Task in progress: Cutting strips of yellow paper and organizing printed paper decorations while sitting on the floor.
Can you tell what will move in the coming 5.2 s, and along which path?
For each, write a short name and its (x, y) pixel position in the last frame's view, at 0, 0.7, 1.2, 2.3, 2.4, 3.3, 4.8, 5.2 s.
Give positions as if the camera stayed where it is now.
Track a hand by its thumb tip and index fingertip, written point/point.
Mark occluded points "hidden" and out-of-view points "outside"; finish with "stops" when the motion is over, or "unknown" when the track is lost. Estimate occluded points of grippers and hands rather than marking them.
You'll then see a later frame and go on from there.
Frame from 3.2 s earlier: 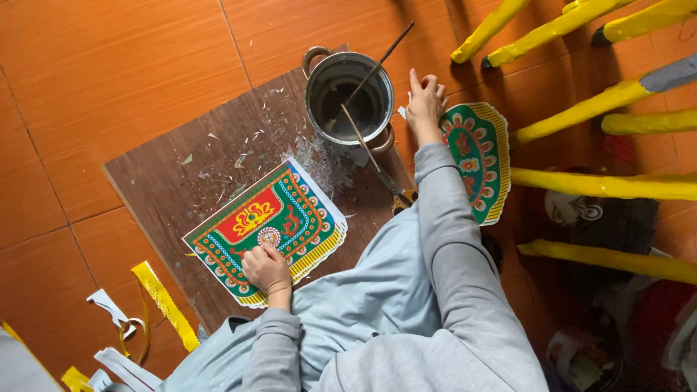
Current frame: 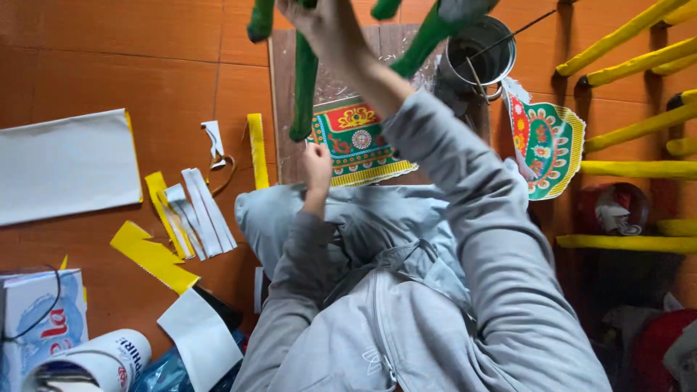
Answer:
green paper horse figure: (308, 44) (348, 30) (353, 44) (389, 82) stops
left hand: (323, 144)/(322, 151) (321, 136)/(306, 132) (335, 136)/(323, 123) (434, 237)/(437, 222) (457, 253)/(457, 244) (427, 220)/(424, 221) (382, 246)/(376, 243) (305, 294)/(285, 285)
right hand: (279, 5)/(277, 1) (406, 142)/(412, 142) (433, 111)/(439, 103) (406, 303)/(395, 289) (425, 309)/(415, 291) outside (675, 310)/(681, 307) (387, 211)/(386, 210)

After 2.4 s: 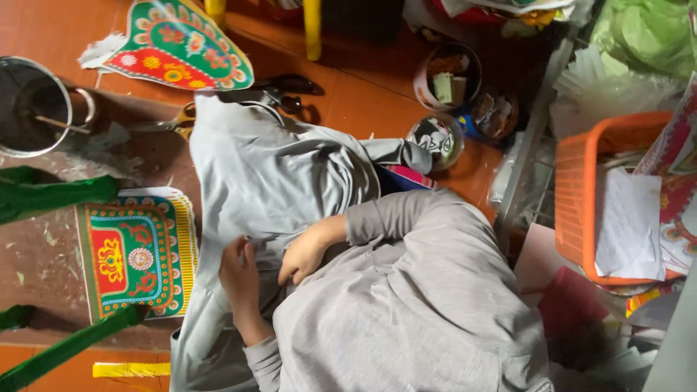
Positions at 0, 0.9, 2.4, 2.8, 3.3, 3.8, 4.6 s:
left hand: (247, 243)/(239, 238) (211, 265)/(217, 260) (242, 304)/(239, 309) outside outside outside outside
right hand: (299, 289)/(286, 287) (448, 61)/(461, 67) (316, 46)/(314, 39) (174, 343)/(172, 344) (335, 387)/outside outside outside

